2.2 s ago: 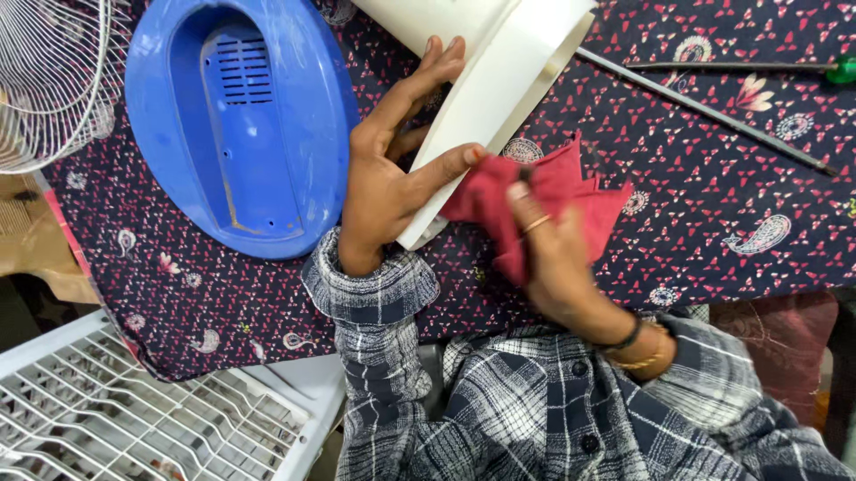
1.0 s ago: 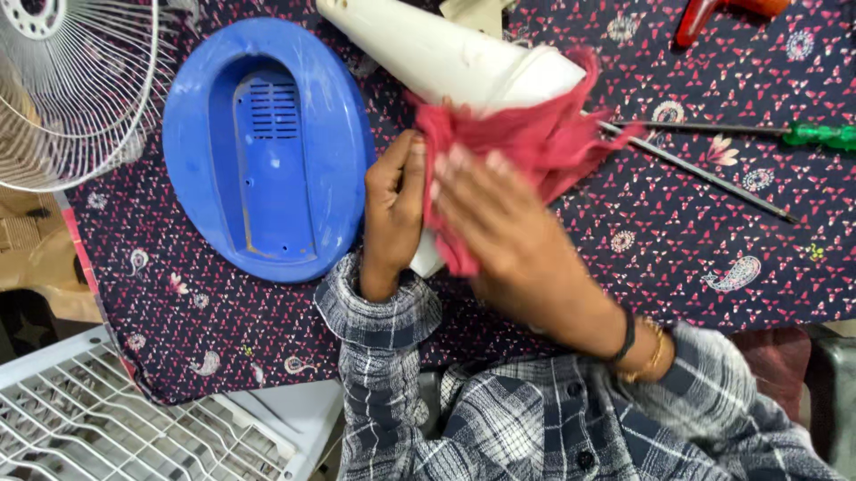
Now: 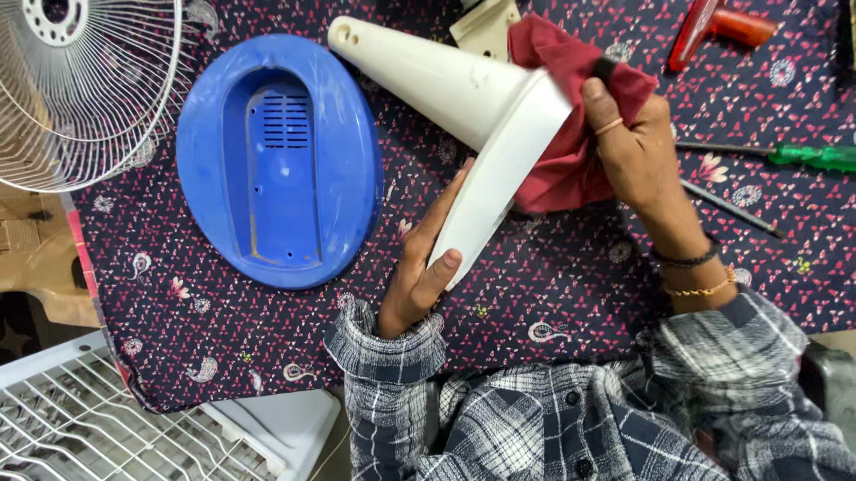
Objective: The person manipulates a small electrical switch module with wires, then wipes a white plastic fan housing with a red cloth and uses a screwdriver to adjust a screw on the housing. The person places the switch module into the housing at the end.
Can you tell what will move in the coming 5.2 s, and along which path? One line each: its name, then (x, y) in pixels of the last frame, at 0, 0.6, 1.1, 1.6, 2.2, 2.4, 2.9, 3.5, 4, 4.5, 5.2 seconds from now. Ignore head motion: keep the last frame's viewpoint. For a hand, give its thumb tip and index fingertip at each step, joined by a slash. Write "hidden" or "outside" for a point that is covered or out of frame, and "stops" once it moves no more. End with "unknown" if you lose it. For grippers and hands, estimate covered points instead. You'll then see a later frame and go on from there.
white plastic fan stand housing: (488, 123) (485, 111) (452, 74) (431, 116) (353, 146) (352, 141) (362, 147) (500, 136) (520, 152) (450, 107) (462, 85)
red cloth: (575, 127) (630, 124) (529, 161) (523, 205) (487, 232) (502, 242) (458, 215) (612, 164) (635, 190) (587, 202) (665, 218)
left hand: (458, 251)/(461, 170) (458, 267)/(452, 163) (457, 177)/(419, 115) (387, 158)/(368, 125) (324, 176)/(287, 145) (308, 156)/(280, 147) (345, 200)/(322, 144) (506, 218)/(442, 171) (531, 184)/(506, 149) (441, 186)/(427, 163) (444, 111)/(421, 94)
right hand: (583, 97)/(571, 88) (651, 148)/(640, 83) (555, 226)/(536, 172) (515, 241)/(505, 203) (509, 270)/(494, 229) (517, 278)/(502, 244) (481, 248)/(466, 199) (608, 213)/(615, 162) (695, 200)/(686, 191) (498, 305)/(480, 256) (731, 195)/(716, 210)

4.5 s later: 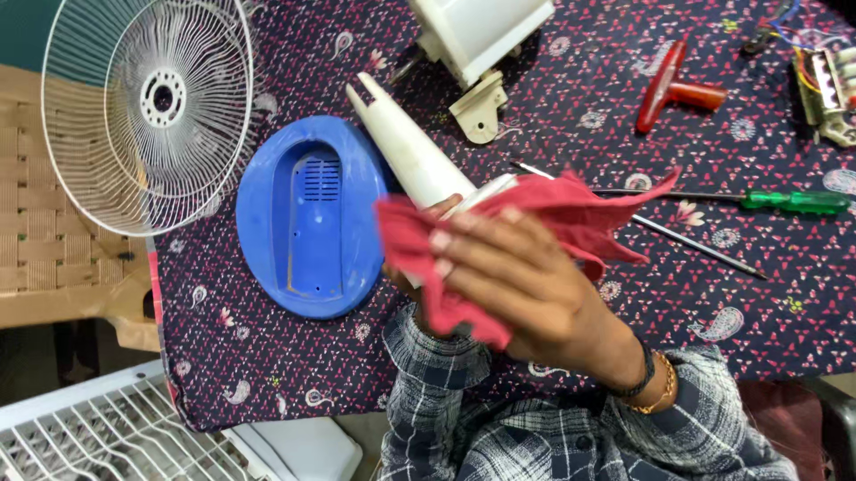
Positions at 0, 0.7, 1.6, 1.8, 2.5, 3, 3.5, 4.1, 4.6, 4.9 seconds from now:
white plastic fan stand housing: (435, 171) (436, 155) (392, 158) (422, 139) (435, 115) (441, 105) (448, 115) (440, 131) (424, 142) (415, 144)
red cloth: (515, 227) (632, 259) (612, 271) (556, 267) (518, 261) (519, 269) (543, 279) (546, 263) (543, 261) (530, 266)
left hand: (429, 229)/(420, 214) (428, 173)/(414, 162) (391, 178)/(367, 166) (437, 168)/(414, 144) (469, 137)/(436, 104) (471, 132)/(446, 105) (455, 139)/(431, 119) (438, 167)/(415, 142) (434, 193)/(382, 165) (402, 226)/(355, 204)
right hand: (457, 311)/(435, 266) (683, 236)/(673, 249) (627, 255)/(635, 246) (560, 263)/(581, 219) (475, 191)/(482, 167) (488, 193)/(490, 153) (511, 226)/(524, 213) (553, 336)/(547, 275) (574, 275)/(568, 256) (550, 282)/(522, 249)

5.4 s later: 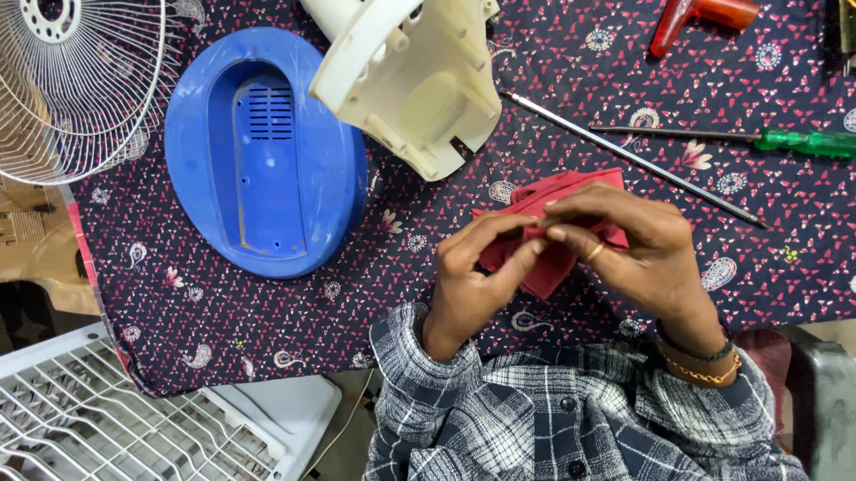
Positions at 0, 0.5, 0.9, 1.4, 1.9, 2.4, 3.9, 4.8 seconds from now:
red cloth: (548, 230) (564, 261) (500, 262) (501, 266) (512, 261) (499, 235) (520, 239) (533, 253)
green-handled screwdriver: (738, 136) (738, 136) (738, 136) (738, 136) (738, 136) (738, 136) (757, 147) (587, 235)
left hand: (538, 243)/(526, 215) (505, 280)/(494, 268) (369, 315)/(349, 304) (395, 223)/(391, 216) (495, 177)/(479, 162) (430, 193)/(421, 192) (491, 134)/(483, 124) (541, 192)/(536, 167)
right hand: (556, 237)/(553, 205) (607, 291)/(608, 254) (630, 291)/(588, 246) (588, 198)/(582, 171) (512, 156)/(508, 135) (482, 73)/(512, 62) (788, 181)/(794, 159) (601, 258)/(596, 249)

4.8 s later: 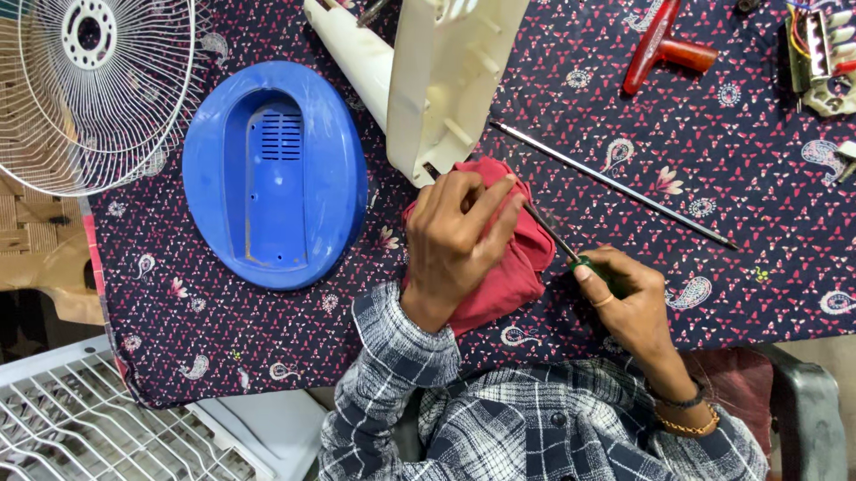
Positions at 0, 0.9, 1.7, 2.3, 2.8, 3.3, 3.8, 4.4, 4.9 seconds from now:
white plastic fan stand housing: (435, 80) (435, 80) (435, 80) (446, 66) (451, 72) (447, 80) (424, 93) (445, 93) (449, 88)
red cloth: (508, 257) (513, 260) (506, 251) (487, 236) (484, 219) (488, 220) (485, 240) (477, 237) (471, 231)
green-handled screwdriver: (568, 251) (601, 320) (534, 176) (552, 85) (558, 106) (564, 138) (575, 205) (539, 242) (522, 239)
left hand: (515, 202)/(509, 179) (495, 194)/(513, 192) (480, 166)/(461, 131) (468, 95)/(415, 47) (444, 127)/(423, 70) (440, 129)/(419, 75) (408, 156)/(380, 98) (415, 152)/(409, 91) (436, 123)/(421, 69)
right hand: (582, 273)/(578, 265) (596, 310)/(595, 272) (481, 136)/(489, 133) (490, 102)/(494, 115) (487, 117)/(501, 136) (487, 129)/(495, 144) (504, 182)/(510, 196) (493, 211)/(497, 204) (489, 204)/(492, 195)

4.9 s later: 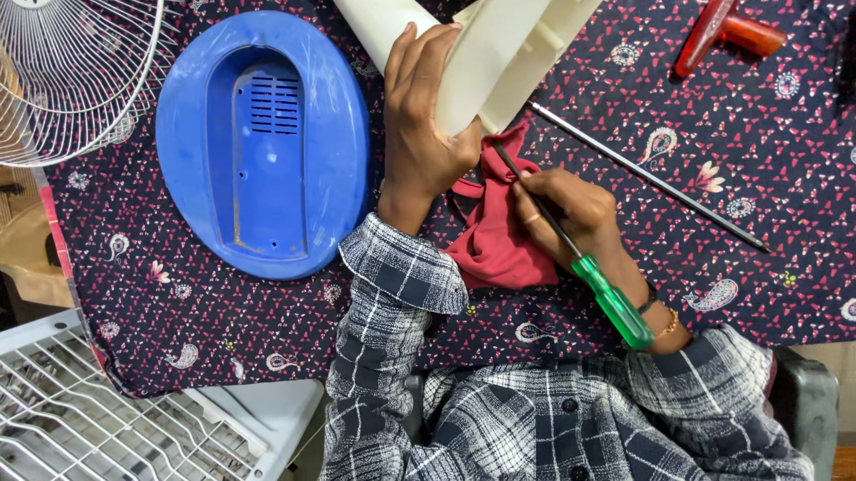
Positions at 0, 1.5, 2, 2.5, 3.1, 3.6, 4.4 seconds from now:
white plastic fan stand housing: (488, 56) (440, 71) (345, 112) (344, 117) (359, 116) (366, 120) (379, 115)
red cloth: (498, 227) (504, 240) (487, 254) (467, 257) (474, 253) (473, 256) (460, 242)
green-handled screwdriver: (572, 251) (543, 242) (533, 235) (502, 251) (549, 216) (515, 237) (484, 231)
left hand: (467, 99)/(458, 31) (440, 138)/(388, 74) (358, 177)/(308, 130) (360, 168)/(323, 124) (374, 161)/(324, 121) (378, 157)/(340, 120) (391, 153)/(374, 116)
right hand: (520, 197)/(525, 187) (493, 180)/(512, 188) (472, 204)/(473, 202) (440, 213)/(455, 209) (471, 192)/(471, 198) (451, 203)/(457, 197) (445, 184)/(441, 163)

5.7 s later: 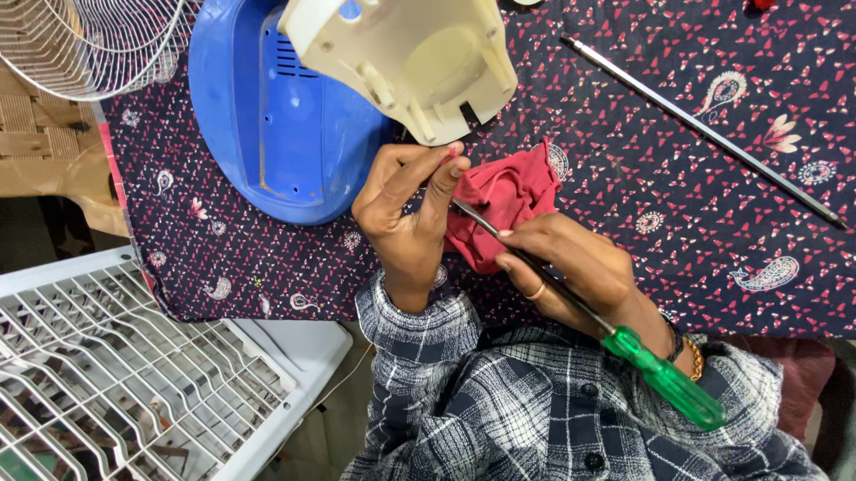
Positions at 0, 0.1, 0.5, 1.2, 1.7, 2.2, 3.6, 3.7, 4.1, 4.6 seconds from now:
white plastic fan stand housing: (408, 60) (408, 60) (408, 60) (408, 60) (408, 60) (408, 60) (401, 41) (390, 38) (447, 6) outside
red cloth: (506, 200) (507, 198) (493, 196) (470, 174) (482, 181) (474, 180) (428, 124) (460, 144) (486, 185) (496, 244)
green-handled screwdriver: (595, 323) (594, 324) (614, 316) (616, 260) (604, 212) (587, 226) (467, 225) (484, 246) (510, 218) (530, 204)
left hand: (464, 161)/(448, 142) (466, 160)/(451, 139) (445, 140)/(433, 128) (556, 235)/(552, 190) (469, 184)/(454, 165) (454, 169)/(444, 134) (334, 12)/(342, 10) (321, 18)/(337, 29) outside outside
right hand: (504, 257)/(508, 234) (502, 253)/(509, 234) (526, 234)/(537, 216) (532, 210)/(528, 197) (540, 189)/(525, 189) (494, 173)/(494, 162) (420, 182)/(428, 162) (429, 194)/(439, 181) (441, 163)/(445, 152) (457, 156)/(463, 145)

